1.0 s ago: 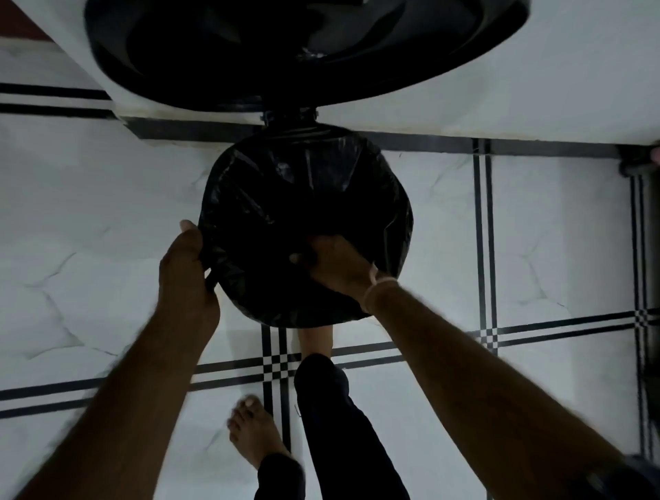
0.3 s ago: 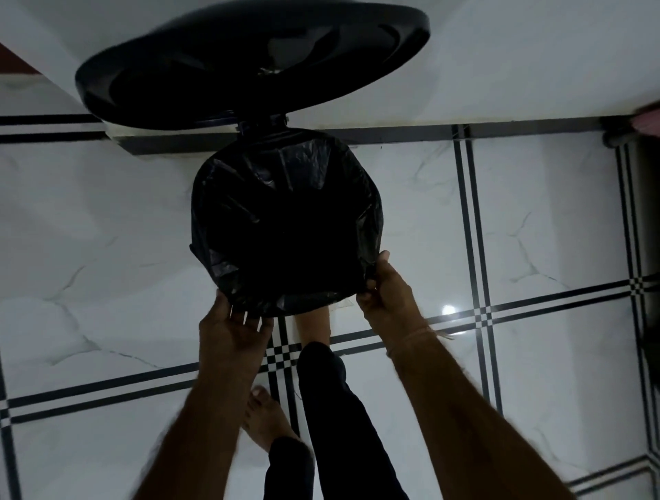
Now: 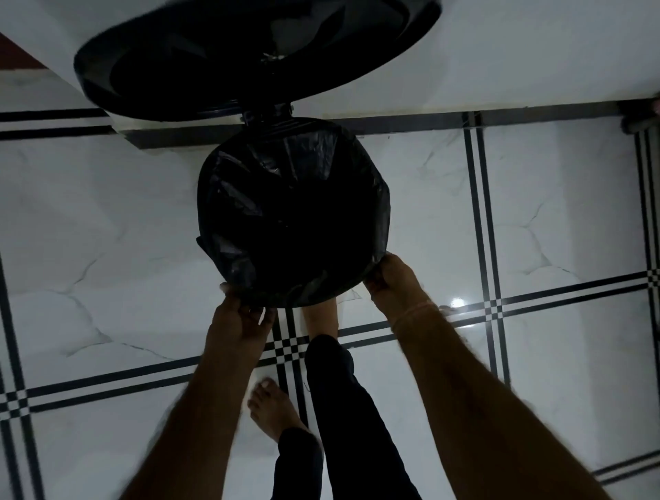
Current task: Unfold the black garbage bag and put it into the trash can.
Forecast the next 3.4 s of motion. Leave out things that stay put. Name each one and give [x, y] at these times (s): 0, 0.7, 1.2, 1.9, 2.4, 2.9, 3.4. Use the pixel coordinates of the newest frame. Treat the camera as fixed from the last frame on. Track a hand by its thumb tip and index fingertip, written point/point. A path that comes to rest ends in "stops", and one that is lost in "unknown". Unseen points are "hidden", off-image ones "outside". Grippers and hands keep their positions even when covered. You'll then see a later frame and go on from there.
left hand: [245, 283]/[251, 277] [222, 272]/[247, 267] [217, 266]/[245, 262] [216, 259]/[234, 256] [217, 260]/[236, 259] [228, 278]/[256, 274] [199, 261]/[242, 262]
right hand: [374, 253]/[364, 251] [392, 233]/[370, 238] [392, 231]/[367, 235] [272, 174]/[283, 175] [241, 218]/[255, 223] [368, 234]/[385, 217] [401, 231]/[371, 237]

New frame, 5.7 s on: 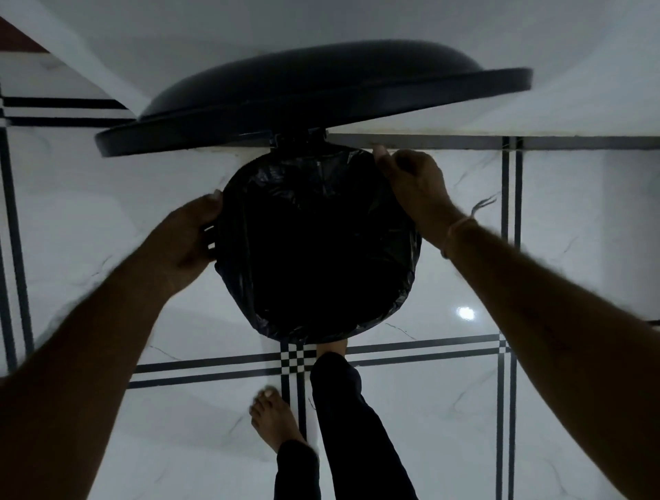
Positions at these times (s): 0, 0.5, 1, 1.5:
left hand: [221, 185]/[242, 194] [222, 227]/[232, 241] [217, 227]/[237, 237] [214, 231]/[236, 234]
right hand: [376, 148]/[386, 187] [409, 172]/[402, 214] [413, 197]/[394, 215] [408, 191]/[388, 212]

